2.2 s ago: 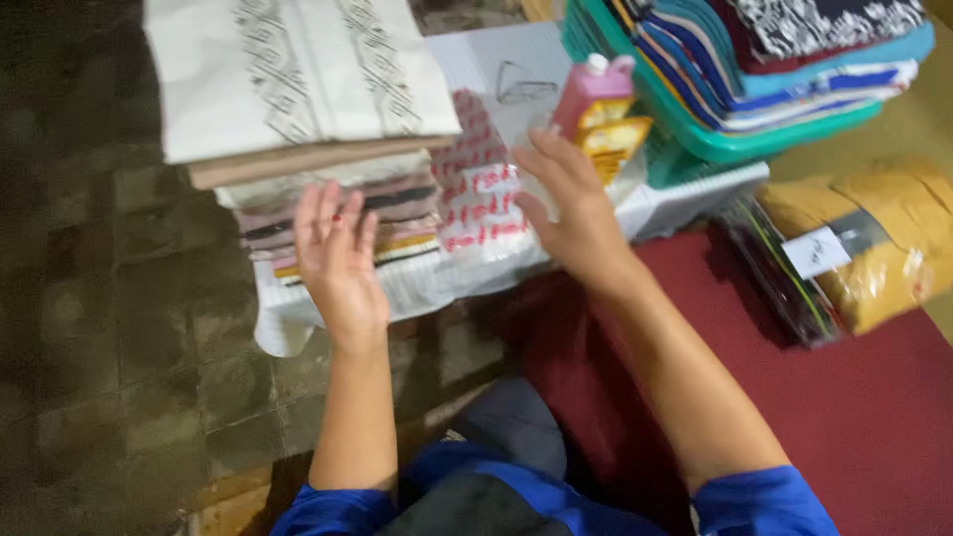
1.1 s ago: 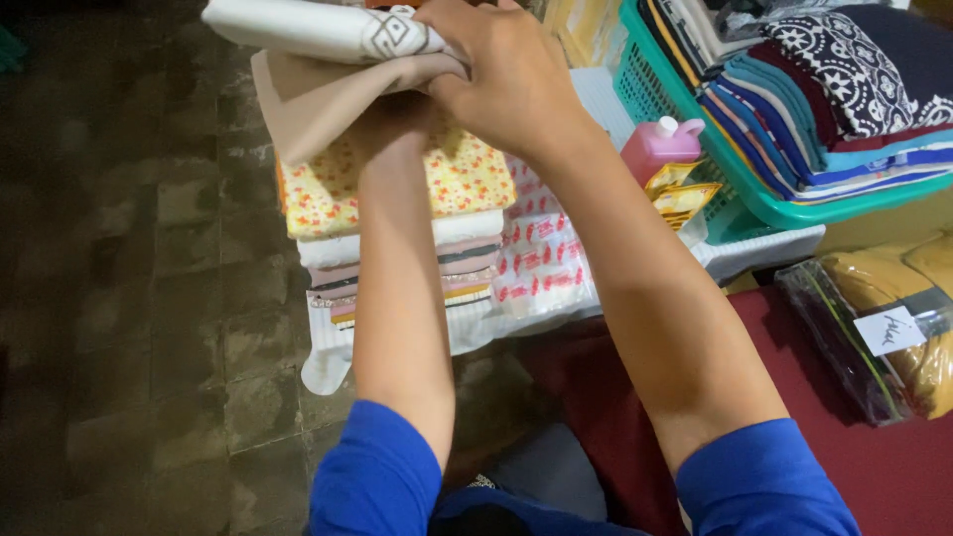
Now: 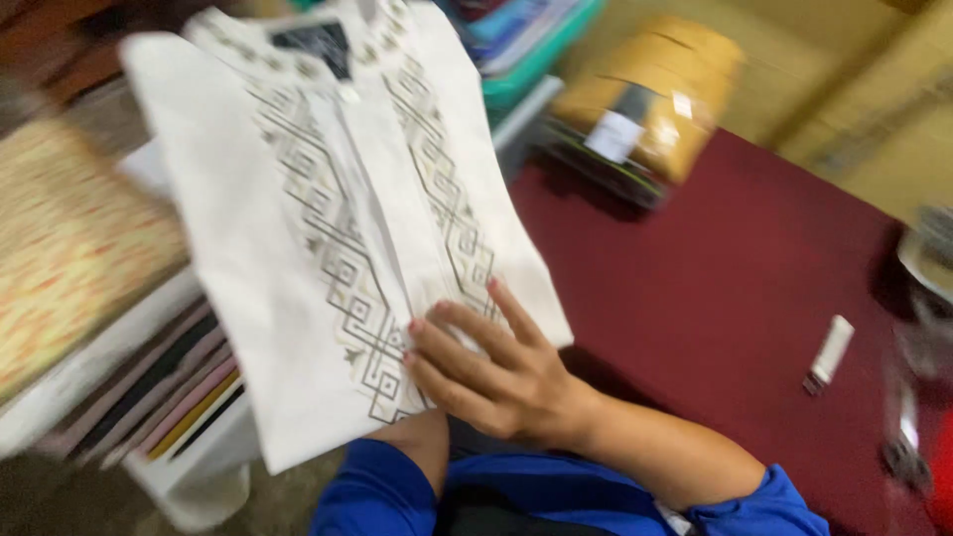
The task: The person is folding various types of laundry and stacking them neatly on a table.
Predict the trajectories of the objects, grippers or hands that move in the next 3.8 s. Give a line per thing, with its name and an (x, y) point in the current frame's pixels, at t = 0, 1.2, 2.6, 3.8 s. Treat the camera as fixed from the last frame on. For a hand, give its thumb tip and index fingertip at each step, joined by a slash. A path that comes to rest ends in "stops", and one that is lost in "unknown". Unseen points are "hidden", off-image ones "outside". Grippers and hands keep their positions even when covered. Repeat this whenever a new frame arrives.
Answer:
white embroidered shirt: (354, 231) (739, 257) (540, 275) (601, 284)
left hand: (322, 200)/(351, 173) (560, 191)/(593, 182) (497, 364)/(501, 364) (628, 236)/(653, 242)
right hand: (425, 370)/(415, 359) (759, 370)/(756, 349) (642, 322)/(643, 318) (632, 386)/(626, 365)

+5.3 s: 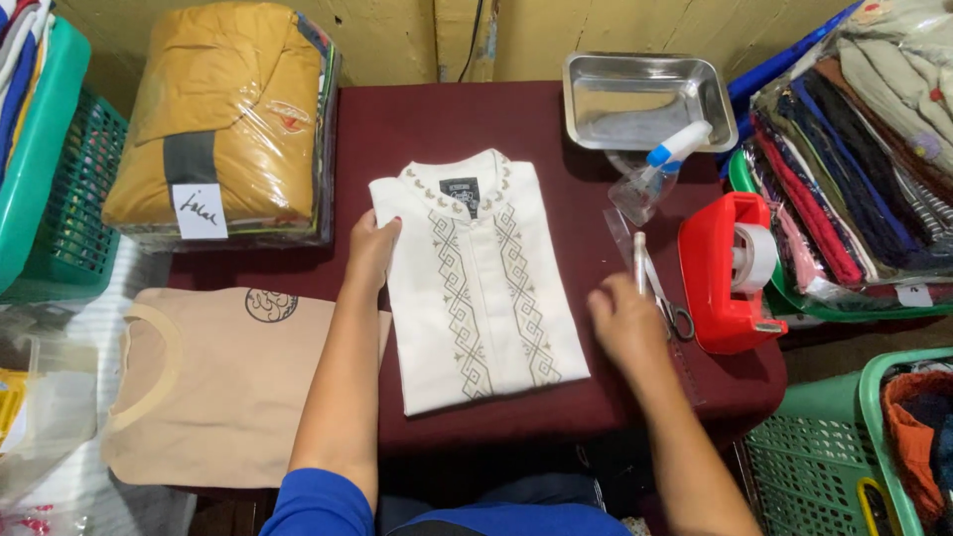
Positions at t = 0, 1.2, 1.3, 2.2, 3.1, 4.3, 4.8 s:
white embroidered shirt: (479, 286) (486, 436) stops
beige T-shirt: (231, 387) (155, 513) (133, 521) (166, 493) (448, 272) (493, 285) (494, 304)
white marker pen: (640, 265) (599, 260) stops
left hand: (400, 224)/(399, 210) (312, 491)/(309, 472) (307, 510)/(297, 485) (239, 388)/(272, 355) (369, 256)/(409, 254) (408, 214)/(374, 193) (407, 231)/(374, 199)
right hand: (597, 297)/(614, 277) (348, 456)/(314, 455) (333, 440)/(303, 444) (295, 475)/(300, 426) (536, 325)/(538, 299) (542, 215)/(557, 197) (543, 234)/(552, 200)

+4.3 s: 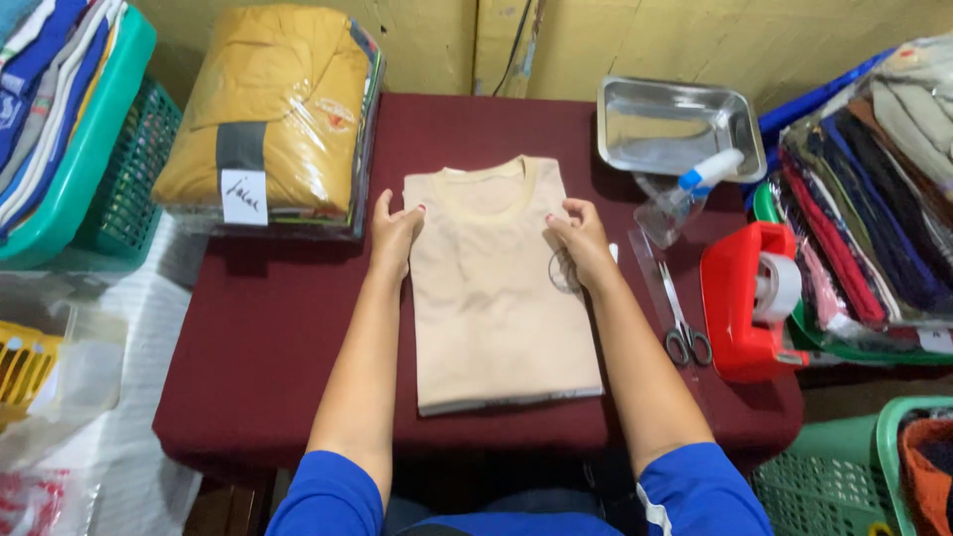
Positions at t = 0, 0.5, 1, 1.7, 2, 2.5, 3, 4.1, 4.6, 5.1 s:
beige T-shirt: (499, 283) (501, 302) (499, 249) (496, 250) (492, 257) (493, 264) (492, 249) (491, 291) (496, 296) (494, 277)
white marker pen: (614, 253) (614, 253) (614, 253) (614, 253) (614, 253) (607, 262) (655, 246) (631, 266) stops
left hand: (421, 212)/(388, 192) (419, 227)/(389, 196) (435, 328)/(398, 284) (430, 348)/(402, 309) (434, 367)/(400, 323) (416, 363)/(395, 330) (414, 344)/(396, 316) (425, 191)/(401, 171) (423, 208)/(389, 182) (426, 354)/(396, 310)
right hand: (549, 219)/(562, 204) (549, 237)/(558, 206) (575, 315)/(592, 271) (584, 320)/(607, 280) (578, 335)/(595, 303) (588, 319)/(605, 298) (629, 300)/(640, 291) (554, 198)/(565, 178) (564, 223)/(579, 195) (582, 350)/(589, 322)

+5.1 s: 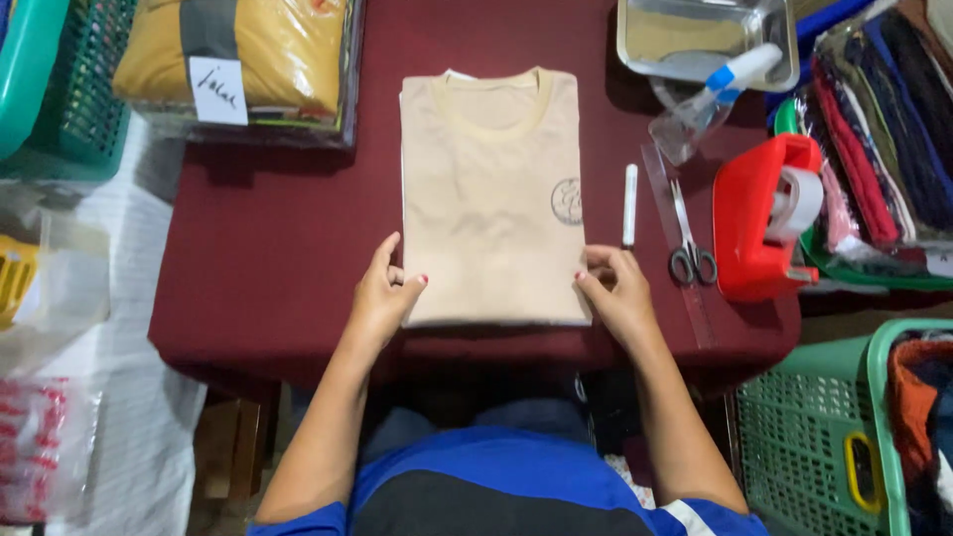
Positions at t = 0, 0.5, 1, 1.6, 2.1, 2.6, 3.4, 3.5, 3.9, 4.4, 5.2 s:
beige T-shirt: (493, 201) (506, 212) (509, 214) (491, 219) stops
white marker pen: (628, 205) (628, 205) (628, 205) (628, 205) (670, 210) (636, 234) stops
left hand: (424, 278)/(392, 235) (426, 326)/(431, 311) (406, 318)/(416, 304) (416, 300)/(410, 292) (421, 312)/(412, 293) (499, 339)/(495, 297) (274, 438)/(246, 416) (217, 475)/(177, 461) outside outside outside
right hand: (578, 277)/(586, 251) (589, 328)/(585, 316) (596, 311)/(590, 298) (568, 235)/(571, 217) (638, 249)/(647, 237) (549, 287)/(552, 251) (511, 218)/(511, 208) (404, 237)/(398, 229) (7, 509)/outside outside outside

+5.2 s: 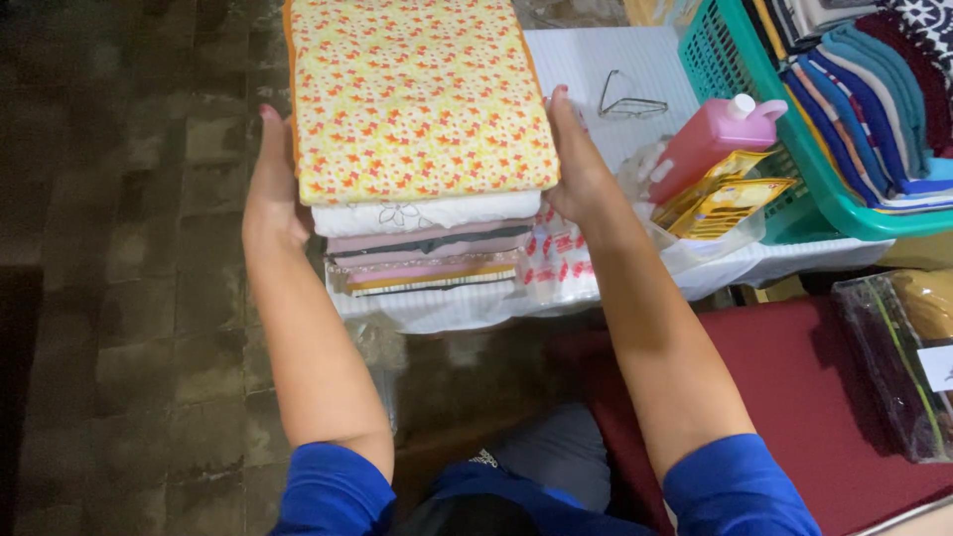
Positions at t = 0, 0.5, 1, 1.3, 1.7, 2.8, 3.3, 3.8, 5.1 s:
yellow floral cloth bundle: (420, 97) (420, 104) (440, 101) (600, 190) (744, 357) (803, 394) stops
folded pink garment: (424, 238) (424, 238) (424, 238) (424, 238) (424, 238) (424, 238) (424, 238) (412, 124) (405, 224)
left hand: (265, 106)/(322, 99) (293, 76)/(333, 71) (301, 64)/(326, 17) (500, 166)/(501, 86) (665, 291)/(672, 245) (688, 268)/(697, 253) (444, 262)/(435, 238) (421, 258)/(408, 227) (409, 216)/(429, 193)
right hand: (560, 91)/(509, 96) (527, 85)/(497, 90) (575, 59)/(545, 41) (753, 236)/(718, 172) (851, 452)/(843, 400) (865, 488)/(915, 500) (528, 250)/(528, 218) (433, 215)/(415, 182) (426, 344)/(407, 306)

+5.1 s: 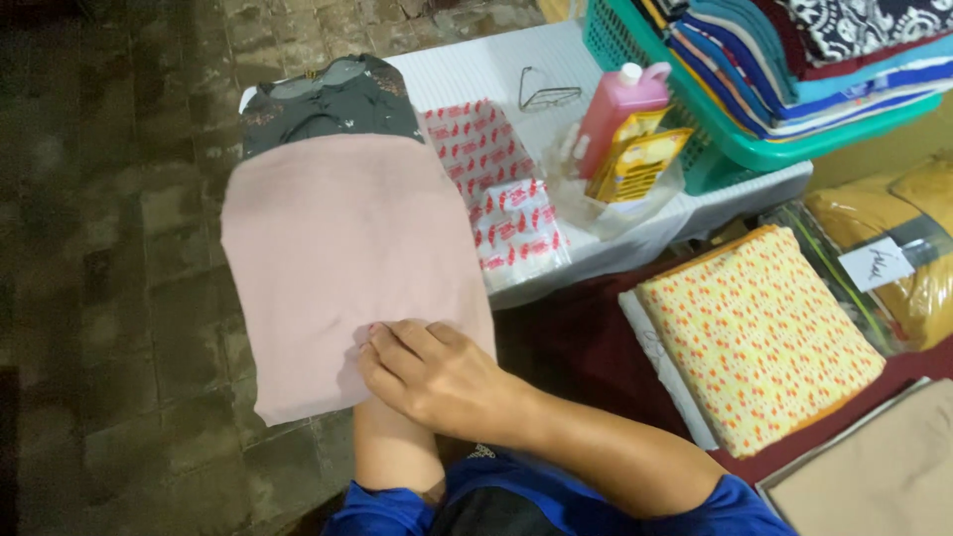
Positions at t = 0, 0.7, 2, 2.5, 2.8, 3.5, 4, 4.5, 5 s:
folded pink garment: (357, 268) (394, 282) (897, 317) (851, 339) (815, 343) (852, 380) stops
dark grey patterned garment: (328, 107) (328, 107) (328, 107) (328, 107) (328, 107) (328, 107) (328, 107) (382, 186) (368, 167)
left hand: (371, 257)/(387, 230) (389, 363)/(415, 333) (831, 295)/(860, 283) (900, 341)/(896, 301) (821, 226)/(820, 236) (594, 260)/(599, 251) (394, 314)/(380, 297) (395, 310)/(387, 282) (339, 214)/(359, 180)
right hand: (395, 383)/(368, 349) (421, 470)/(404, 404) outside (911, 410)/(919, 384) (894, 407)/(902, 384) (877, 378)/(941, 356) (469, 280)/(441, 246) (420, 279)/(398, 247) (419, 230)/(417, 207)

